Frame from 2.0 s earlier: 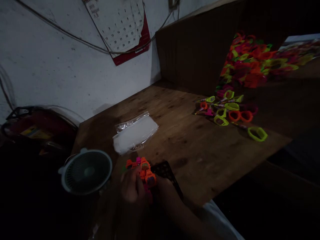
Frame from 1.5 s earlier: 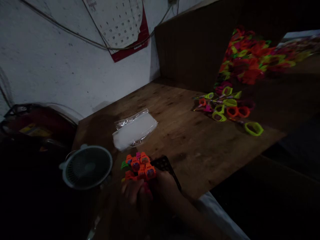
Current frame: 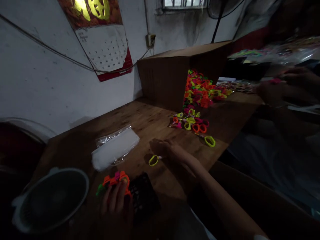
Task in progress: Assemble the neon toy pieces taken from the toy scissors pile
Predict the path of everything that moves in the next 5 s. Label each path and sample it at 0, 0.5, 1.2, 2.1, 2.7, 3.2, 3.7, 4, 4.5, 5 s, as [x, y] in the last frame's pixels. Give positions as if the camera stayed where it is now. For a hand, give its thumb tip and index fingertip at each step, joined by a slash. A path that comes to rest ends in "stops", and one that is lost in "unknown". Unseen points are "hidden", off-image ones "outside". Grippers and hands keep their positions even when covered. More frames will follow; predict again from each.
yellow toy watch pen: [154, 161] [151, 183] [131, 219] hidden hidden hidden [127, 226] stops
orange toy watch pen: [175, 119] [175, 119] [175, 119] [161, 135] [148, 151] [152, 149] [141, 167] [131, 175] [127, 177] [123, 180]
pink toy watch pen: [179, 125] [179, 125] [179, 125] [162, 144] [146, 162] [154, 164] [164, 167] stops
left hand: [129, 197]/[126, 182] [123, 199]/[125, 184] [115, 213]/[117, 195] unknown
right hand: [166, 151]/[159, 143] [149, 189]/[144, 182] [133, 223]/[128, 224] unknown

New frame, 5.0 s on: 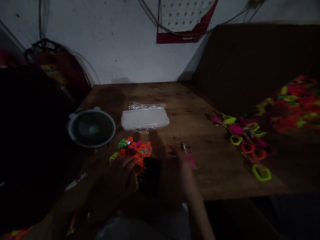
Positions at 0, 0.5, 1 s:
pink toy watch pen: [190, 161] [184, 162] [160, 168]
right hand: [171, 156]/[165, 145] [188, 162]/[179, 156] [148, 171]/[150, 163]

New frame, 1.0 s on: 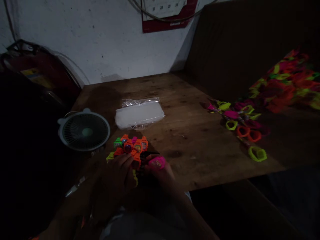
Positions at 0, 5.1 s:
pink toy watch pen: [157, 163] [144, 157]
yellow toy watch pen: [258, 154] [204, 144]
left hand: [128, 168]/[133, 158] [185, 231]/[189, 217]
right hand: [146, 168]/[147, 160] [218, 145]/[209, 137]

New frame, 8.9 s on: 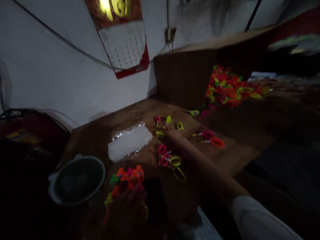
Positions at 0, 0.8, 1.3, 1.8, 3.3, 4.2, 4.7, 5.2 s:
yellow toy watch pen: [179, 174] [179, 174] [179, 174] [179, 174] [165, 195] [141, 207] [139, 207] [142, 204]
yellow toy watch pen: [161, 134] [149, 212] [145, 222] [147, 213] [142, 239] stops
yellow toy watch pen: [175, 161] [175, 161] [175, 161] [175, 161] [175, 161] [175, 161] [175, 161] [173, 170]
right hand: [165, 136]/[163, 132] [146, 223]/[141, 220] [144, 232]/[140, 229] [146, 224]/[140, 226] [169, 185]/[163, 183] [140, 214]/[135, 209] [141, 217]/[137, 217] [164, 180]/[166, 178]

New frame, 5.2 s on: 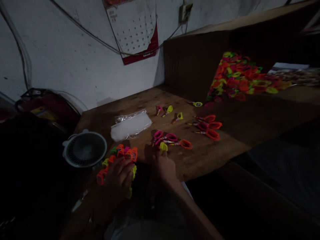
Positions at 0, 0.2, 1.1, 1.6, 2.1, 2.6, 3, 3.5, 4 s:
yellow toy watch pen: [163, 147] [164, 152] [142, 152] [133, 148] stops
pink toy watch pen: [157, 141] [157, 141] [157, 141] [157, 141] [157, 141] [148, 148] [143, 149] [138, 144] [138, 144]
pink toy watch pen: [158, 135] [158, 135] [158, 135] [158, 135] [158, 135] [158, 135] [158, 135] [157, 134] [160, 146]
left hand: [129, 172]/[134, 164] [130, 170]/[135, 162] [131, 170]/[134, 162] [130, 170]/[133, 158] [129, 170]/[132, 160] [128, 170]/[132, 160] [129, 170]/[132, 160] [128, 170]/[132, 160] [129, 165]/[131, 158]
right hand: [156, 156]/[158, 155] [169, 160]/[171, 157] [138, 163]/[139, 161] [147, 158]/[144, 154] [164, 145]/[161, 142] [142, 159]/[142, 157] [142, 161]/[140, 158] [152, 143]/[155, 139] [150, 154]/[151, 151]

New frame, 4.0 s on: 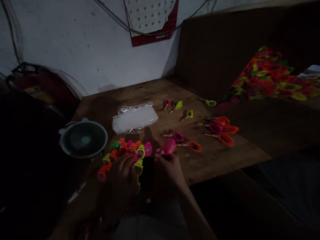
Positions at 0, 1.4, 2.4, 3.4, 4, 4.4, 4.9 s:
pink toy watch pen: [169, 147] [145, 160] stops
pink toy watch pen: [178, 137] [176, 135] [145, 175] [144, 174] [144, 174] hidden hidden
orange toy watch pen: [194, 147] [194, 147] [194, 147] [171, 149] [155, 179] [151, 183] [145, 189]
left hand: [133, 165]/[136, 158] [130, 160]/[134, 151] [126, 170]/[126, 159] [135, 167]/[140, 158] [134, 167]/[139, 159] [149, 179]/[152, 166] [140, 188]/[149, 182]
right hand: [156, 154]/[156, 150] [167, 140]/[170, 138] [143, 179]/[141, 179] [173, 164]/[174, 153] [149, 182]/[145, 183] [147, 176]/[147, 176] [187, 116]/[197, 111]

